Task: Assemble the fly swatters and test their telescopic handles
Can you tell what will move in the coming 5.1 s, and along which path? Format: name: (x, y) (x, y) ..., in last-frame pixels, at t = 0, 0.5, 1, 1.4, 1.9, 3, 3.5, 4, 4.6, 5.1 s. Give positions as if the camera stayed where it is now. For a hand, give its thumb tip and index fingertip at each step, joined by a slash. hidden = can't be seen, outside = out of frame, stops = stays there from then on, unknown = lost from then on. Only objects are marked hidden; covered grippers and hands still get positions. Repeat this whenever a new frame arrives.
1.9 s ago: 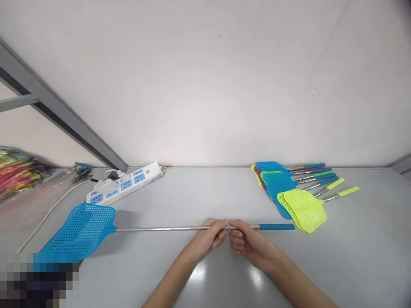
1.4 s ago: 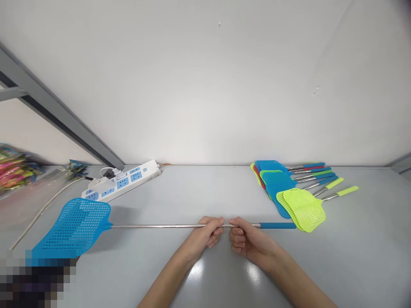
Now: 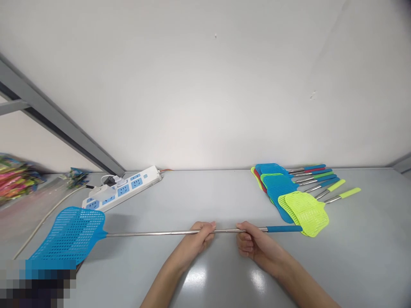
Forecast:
blue telescopic fly swatter: (159, 233) (159, 237) (157, 239) (158, 243) (155, 252) (161, 236) (159, 236) (156, 232) (157, 235) (159, 234)
left hand: (215, 221)/(204, 239) (216, 223)/(212, 251) (220, 225)/(218, 257) (226, 230)/(220, 256) (231, 233)/(224, 255) (221, 222)/(214, 247) (232, 228)/(226, 250) (228, 230)/(217, 247) (222, 225)/(210, 245) (217, 221)/(205, 240)
right hand: (240, 224)/(250, 238) (239, 222)/(240, 247) (235, 228)/(238, 260) (234, 229)/(241, 266) (233, 231)/(246, 272) (237, 224)/(245, 239) (232, 230)/(241, 246) (233, 233)/(244, 243) (240, 226)/(250, 237) (245, 221)/(258, 234)

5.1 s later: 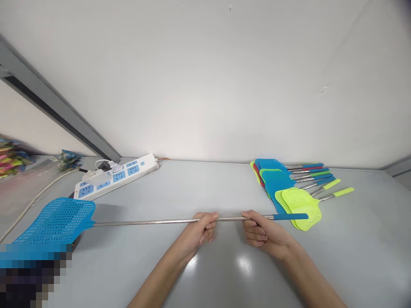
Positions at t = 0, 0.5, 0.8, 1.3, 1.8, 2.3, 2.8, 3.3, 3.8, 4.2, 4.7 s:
blue telescopic fly swatter: (158, 222) (164, 220) (166, 217) (167, 213) (169, 211) (175, 210) (185, 210) (176, 213) (173, 217) (168, 218) (175, 216)
left hand: (217, 212)/(204, 229) (212, 211)/(199, 228) (209, 209)/(196, 225) (201, 208)/(188, 223) (196, 207)/(180, 221) (193, 205)/(177, 219) (197, 203)/(188, 220) (203, 204)/(197, 222) (216, 209)/(204, 223) (216, 209)/(204, 222) (215, 208)/(202, 222)
right hand: (244, 213)/(255, 226) (248, 210)/(260, 224) (251, 208)/(264, 222) (254, 207)/(266, 220) (258, 205)/(270, 219) (262, 204)/(275, 217) (259, 202)/(271, 216) (256, 204)/(267, 219) (252, 208)/(264, 221) (255, 206)/(268, 219) (259, 206)/(272, 218)

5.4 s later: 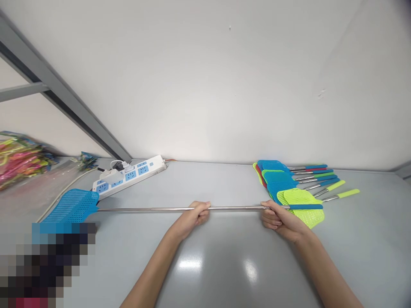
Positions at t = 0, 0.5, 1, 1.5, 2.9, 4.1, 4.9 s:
blue telescopic fly swatter: (179, 209) (177, 208) (180, 213) (180, 219) (218, 201) (248, 217) (259, 236)
left hand: (210, 203)/(198, 214) (208, 203)/(197, 215) (219, 208)/(211, 223) (222, 211)/(215, 227) (196, 195)/(202, 200) (217, 206)/(220, 227) (220, 223)/(209, 239)
right hand: (263, 203)/(277, 215) (261, 201)/(272, 215) (243, 209)/(239, 214) (243, 206)/(239, 216) (261, 196)/(257, 197) (243, 208)/(243, 225) (236, 224)/(243, 248)

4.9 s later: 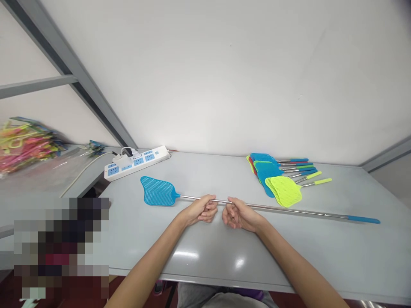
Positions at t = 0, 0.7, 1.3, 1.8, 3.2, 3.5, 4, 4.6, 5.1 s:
blue telescopic fly swatter: (247, 205) (241, 205) (241, 201) (249, 204) (248, 201) (259, 201) (256, 204) (257, 207) (261, 207)
left hand: (217, 197)/(208, 208) (222, 199)/(214, 212) (207, 185)/(204, 198) (213, 193)/(206, 209) (208, 191)/(210, 205) (204, 186)/(204, 202) (203, 188)/(204, 207) (214, 196)/(210, 214) (218, 198)/(214, 217)
right hand: (230, 198)/(235, 215) (229, 198)/(233, 217) (233, 193)/(235, 216) (234, 195)/(232, 219) (233, 194)/(231, 214) (239, 190)/(241, 207) (236, 194)/(236, 216) (235, 195)/(234, 221) (232, 198)/(231, 224)

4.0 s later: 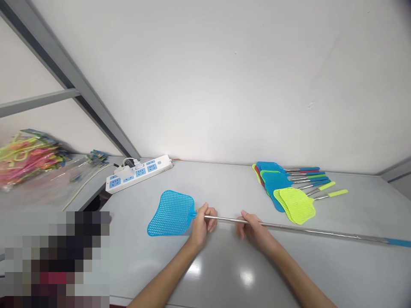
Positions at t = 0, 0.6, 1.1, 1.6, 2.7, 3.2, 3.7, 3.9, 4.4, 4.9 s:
blue telescopic fly swatter: (266, 224) (268, 227) (272, 228) (273, 227) (281, 221) (289, 223) (295, 222) (297, 222) (290, 225) (289, 221)
left hand: (208, 203)/(209, 225) (219, 212)/(216, 232) (224, 214)/(220, 237) (221, 208)/(218, 228) (204, 195)/(207, 198) (210, 201)/(216, 195) (215, 205)/(221, 200) (214, 208)/(220, 202) (212, 221)/(220, 213) (214, 220)/(223, 213)
right hand: (244, 211)/(245, 237) (242, 212)/(242, 243) (239, 215)/(239, 246) (238, 211)/(236, 239) (250, 201)/(246, 219) (250, 205)/(248, 224) (251, 204)/(249, 224) (249, 205)/(248, 225) (242, 212)/(241, 236) (242, 209)/(238, 231)

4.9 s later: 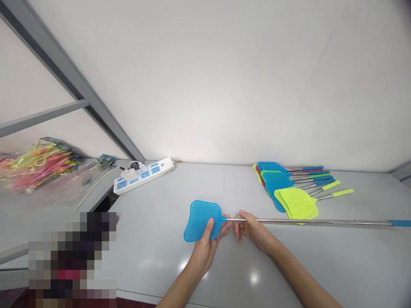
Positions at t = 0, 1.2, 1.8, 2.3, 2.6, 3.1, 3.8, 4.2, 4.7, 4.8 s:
blue telescopic fly swatter: (288, 221) (287, 218) (288, 213) (289, 209) (285, 206) (281, 204) (272, 203) stops
left hand: (214, 219)/(222, 213) (214, 218)/(224, 214) (211, 214)/(221, 210) (208, 213)/(220, 210) (207, 214)/(219, 209) (205, 213)/(217, 208) (202, 211)/(212, 205) (204, 212)/(212, 206) stops
right hand: (241, 210)/(237, 231) (240, 208)/(234, 230) (243, 204)/(250, 223) (256, 198)/(261, 216) (260, 196)/(264, 214) (264, 194)/(269, 210) (269, 193)/(272, 206) stops

